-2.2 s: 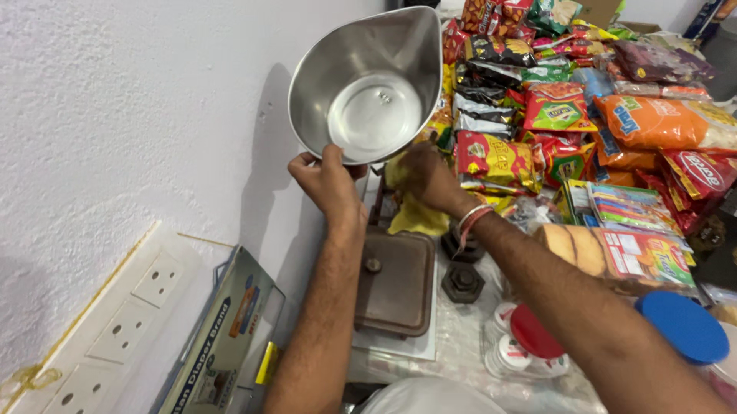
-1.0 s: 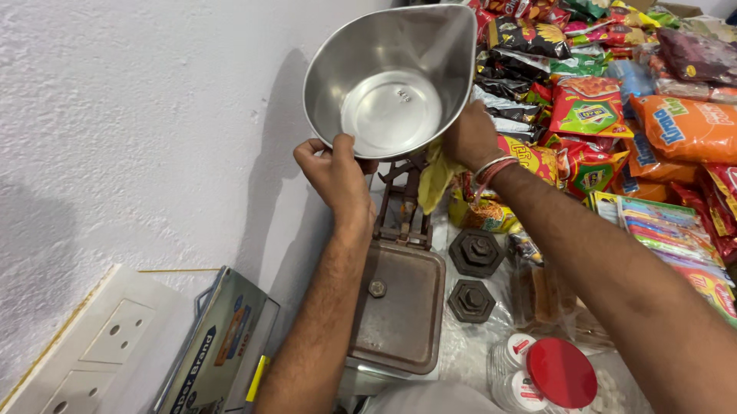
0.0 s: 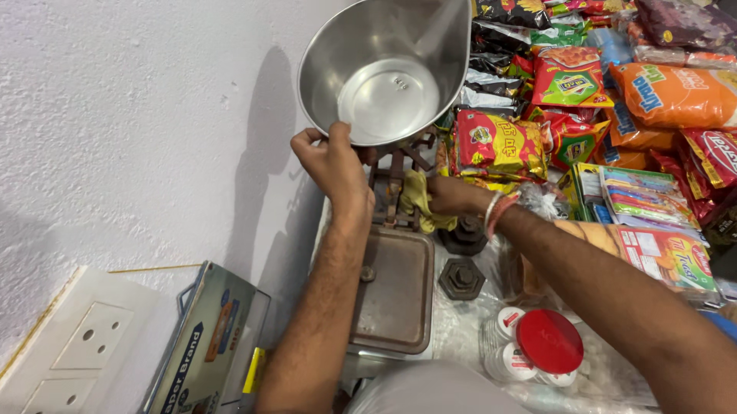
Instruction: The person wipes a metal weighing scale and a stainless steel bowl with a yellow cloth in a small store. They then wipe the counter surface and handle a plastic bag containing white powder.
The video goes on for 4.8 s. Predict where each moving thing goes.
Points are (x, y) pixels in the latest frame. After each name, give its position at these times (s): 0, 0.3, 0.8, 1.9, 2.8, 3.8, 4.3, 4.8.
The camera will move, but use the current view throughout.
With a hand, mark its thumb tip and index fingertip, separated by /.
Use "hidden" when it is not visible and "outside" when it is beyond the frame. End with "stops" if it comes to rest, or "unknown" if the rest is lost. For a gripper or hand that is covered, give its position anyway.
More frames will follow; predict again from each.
stainless steel bowl with spout: (383, 69) (387, 72) (370, 73) (348, 26) (385, 74) (405, 119) (405, 123) (408, 131)
yellow cloth: (421, 201) (417, 172) (434, 197) (373, 193) (510, 97) (445, 216) (451, 227) (434, 272)
left hand: (342, 125)/(322, 129) (345, 125)/(325, 129) (330, 124)/(311, 128) (301, 84)/(285, 94) (341, 111)/(323, 112) (342, 97)/(331, 90) (372, 149)/(352, 127) (373, 236)/(359, 216)
right hand: (432, 202)/(426, 196) (427, 173)/(422, 157) (451, 190)/(439, 177) (343, 171)/(336, 167) (524, 56)/(524, 61) (441, 162)/(440, 158) (446, 166)/(454, 129) (446, 222)/(446, 203)

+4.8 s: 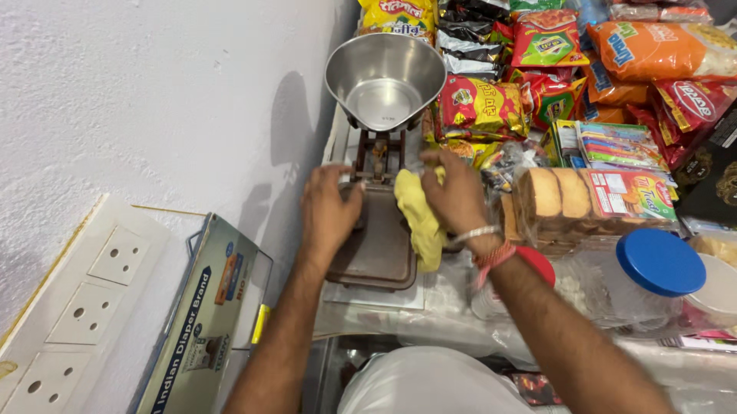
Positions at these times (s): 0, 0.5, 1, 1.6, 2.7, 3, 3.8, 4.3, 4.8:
yellow cloth: (419, 219) (434, 234) (457, 246) (448, 253) (426, 230) (448, 214) (407, 251) (401, 183) (407, 184)
left hand: (361, 188)/(348, 170) (369, 217)/(350, 180) (380, 218)/(361, 173) (390, 220)/(370, 177) (387, 227)/(368, 194) (427, 237)/(414, 190) (380, 242)/(376, 227) (381, 241)/(376, 226) (365, 239)/(360, 224)
right hand: (427, 171)/(428, 155) (448, 194)/(449, 179) (469, 193)/(473, 181) (447, 206)/(451, 192) (430, 230)/(433, 208) (452, 211)/(458, 187) (403, 260)/(396, 242) (410, 172)/(397, 167) (412, 149)/(399, 144)

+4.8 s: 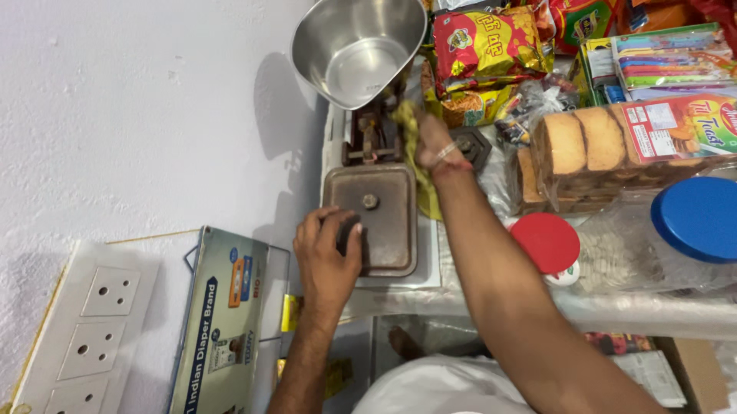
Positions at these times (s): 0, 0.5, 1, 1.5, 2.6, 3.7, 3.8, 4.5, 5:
yellow cloth: (415, 149) (422, 242) (281, 177) (290, 151) (352, 148) (355, 292) (400, 316) (427, 197) (427, 284)
left hand: (358, 228)/(350, 213) (393, 225)/(378, 182) (227, 156)/(206, 139) (296, 174)/(263, 132) (352, 170)/(353, 156) (355, 314)/(352, 285) (384, 329)/(384, 297) (421, 325)/(424, 299) (351, 295)/(353, 281)
right hand: (414, 109)/(400, 106) (425, 190)/(420, 178) (366, 203)/(360, 152) (316, 143)/(309, 139) (381, 188)/(378, 173) (427, 215)/(418, 197) (437, 237)/(429, 219) (432, 200)/(423, 182) (437, 306)/(433, 283)

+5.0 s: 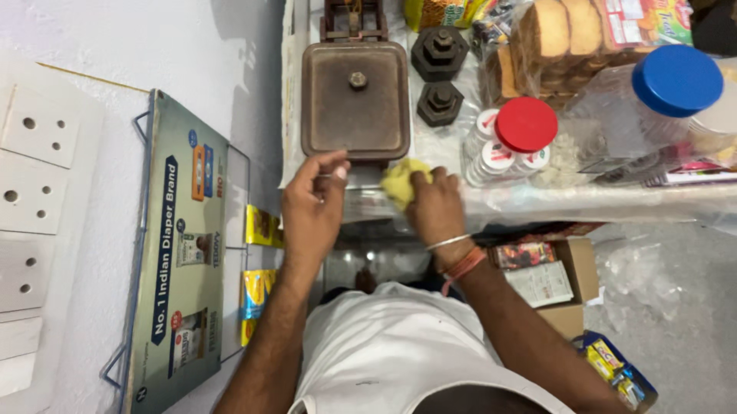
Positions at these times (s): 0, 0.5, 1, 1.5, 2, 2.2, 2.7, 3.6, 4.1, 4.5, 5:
yellow cloth: (403, 182) (438, 158) (432, 151) (349, 272) (555, 205) (642, 197) outside outside outside outside outside
left hand: (343, 170)/(344, 157) (385, 172)/(388, 157) (407, 182)/(410, 167) (437, 203)/(438, 171) (555, 212)/(594, 168) (674, 191)/(721, 148) outside outside outside outside outside
right hand: (413, 202)/(409, 180) (442, 187)/(441, 162) (427, 171)/(430, 151) (415, 221)/(406, 212) (555, 214)/(590, 146) (635, 204)/(658, 167) outside outside outside outside outside

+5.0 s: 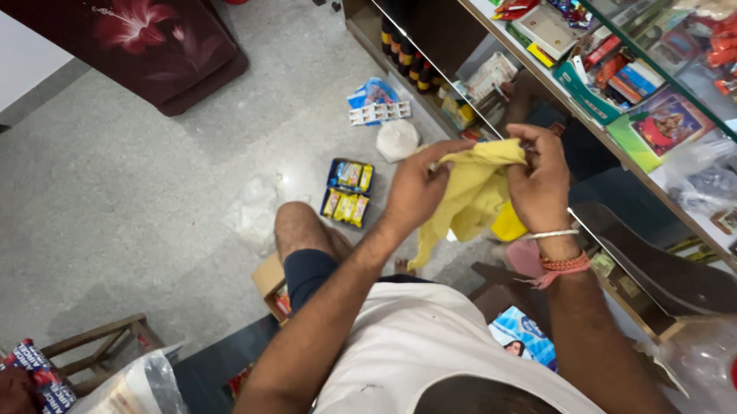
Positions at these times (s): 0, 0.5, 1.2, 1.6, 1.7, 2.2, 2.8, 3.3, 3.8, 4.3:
yellow cloth: (472, 190) (354, 107) outside outside outside outside (92, 2) (86, 82) (110, 55) outside
left hand: (446, 168)/(465, 145) (332, 62)/(341, 41) outside outside outside outside outside (104, 34)/(122, 45) (138, 61)/(139, 78) outside/(188, 11)
right hand: (514, 159)/(512, 130) (355, 72)/(364, 40) outside outside outside outside (105, 30)/(100, 34) (67, 110)/(78, 116) (79, 15)/(84, 39) outside

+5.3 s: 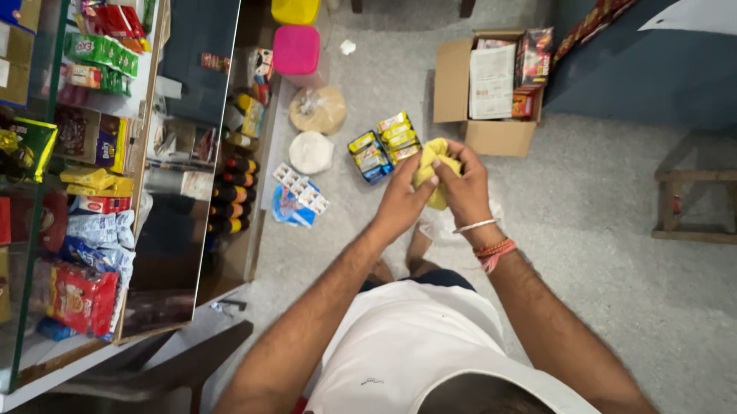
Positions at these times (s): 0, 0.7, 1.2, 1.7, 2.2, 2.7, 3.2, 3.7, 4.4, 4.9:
yellow cloth: (435, 169) (400, 173) (344, 182) (410, 202) (554, 231) (448, 183) (414, 201) (406, 204) (432, 217) (544, 184)
clear plastic bag: (443, 225) (443, 225) (443, 225) (443, 225) (443, 225) (443, 225) (443, 225) (443, 225) (515, 191) (605, 237)
left hand: (435, 180)/(425, 150) (397, 179)/(397, 157) (343, 186)/(350, 170) (411, 201)/(419, 189) (546, 231)/(551, 218) (451, 151)/(445, 161) (428, 192)/(432, 181) (416, 198)/(423, 190) (456, 211)/(453, 183) (570, 164)/(570, 157)
right hand: (436, 162)/(439, 146) (398, 165)/(404, 148) (329, 197)/(347, 166) (411, 223)/(427, 184) (549, 250)/(595, 221) (508, 241)/(525, 234) (436, 224)/(445, 220) (418, 231)/(430, 222) (524, 215)/(526, 210) (650, 268)/(647, 257)

